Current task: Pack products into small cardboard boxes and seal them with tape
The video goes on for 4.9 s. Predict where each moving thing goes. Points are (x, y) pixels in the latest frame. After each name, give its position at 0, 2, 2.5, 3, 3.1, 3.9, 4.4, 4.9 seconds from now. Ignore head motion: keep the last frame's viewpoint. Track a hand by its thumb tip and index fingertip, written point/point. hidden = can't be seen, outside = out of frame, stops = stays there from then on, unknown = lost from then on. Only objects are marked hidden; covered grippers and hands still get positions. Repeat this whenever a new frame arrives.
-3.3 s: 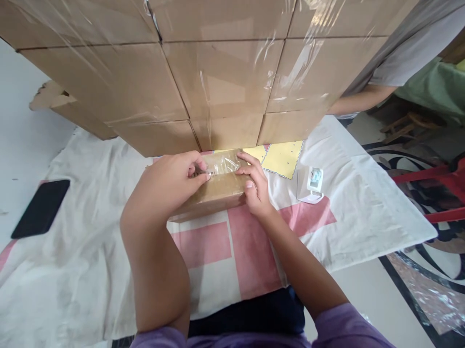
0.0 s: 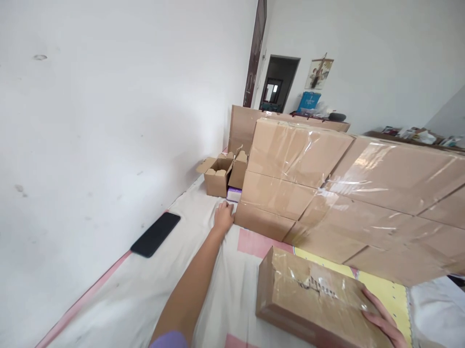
small taped cardboard box: (320, 300) (340, 333) (340, 333) (342, 331) (342, 331) (331, 315) (322, 312) (317, 313)
small white label sticker: hidden hidden outside (382, 339) (381, 340) outside hidden hidden

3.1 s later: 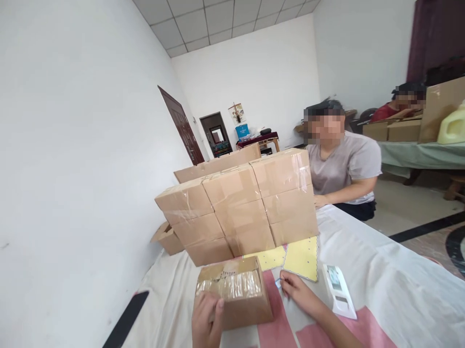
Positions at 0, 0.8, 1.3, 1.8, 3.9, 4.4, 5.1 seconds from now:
small white label sticker: (278, 283) (263, 299) hidden hidden hidden hidden hidden
left hand: (219, 298)/(221, 305) (212, 284)/(213, 267) (210, 287)/(212, 268) (212, 288)/(213, 268) (214, 308)/(215, 287) unknown
right hand: (277, 279)/(286, 288) (263, 302)/(266, 309) (260, 307)/(264, 312) (261, 307)/(262, 307) (262, 329)/(253, 293) (259, 330)/(252, 300) (257, 327)/(251, 294)

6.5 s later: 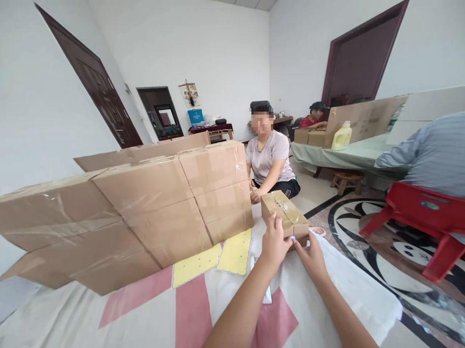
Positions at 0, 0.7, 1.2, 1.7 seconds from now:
small taped cardboard box: (284, 217) (270, 224) hidden hidden
small white label sticker: (293, 238) (284, 243) hidden hidden
small cardboard box with open flaps: (38, 270) (38, 270) (38, 270) (56, 254)
purple product pack: hidden hidden (88, 263) (89, 253)
left hand: (289, 239)/(283, 219) (140, 306)/(144, 311) (53, 283)/(31, 288) (39, 282)/(48, 274)
right hand: (294, 240)/(299, 230) (288, 254)/(292, 255) (42, 332)/(42, 315) (75, 269)/(94, 250)

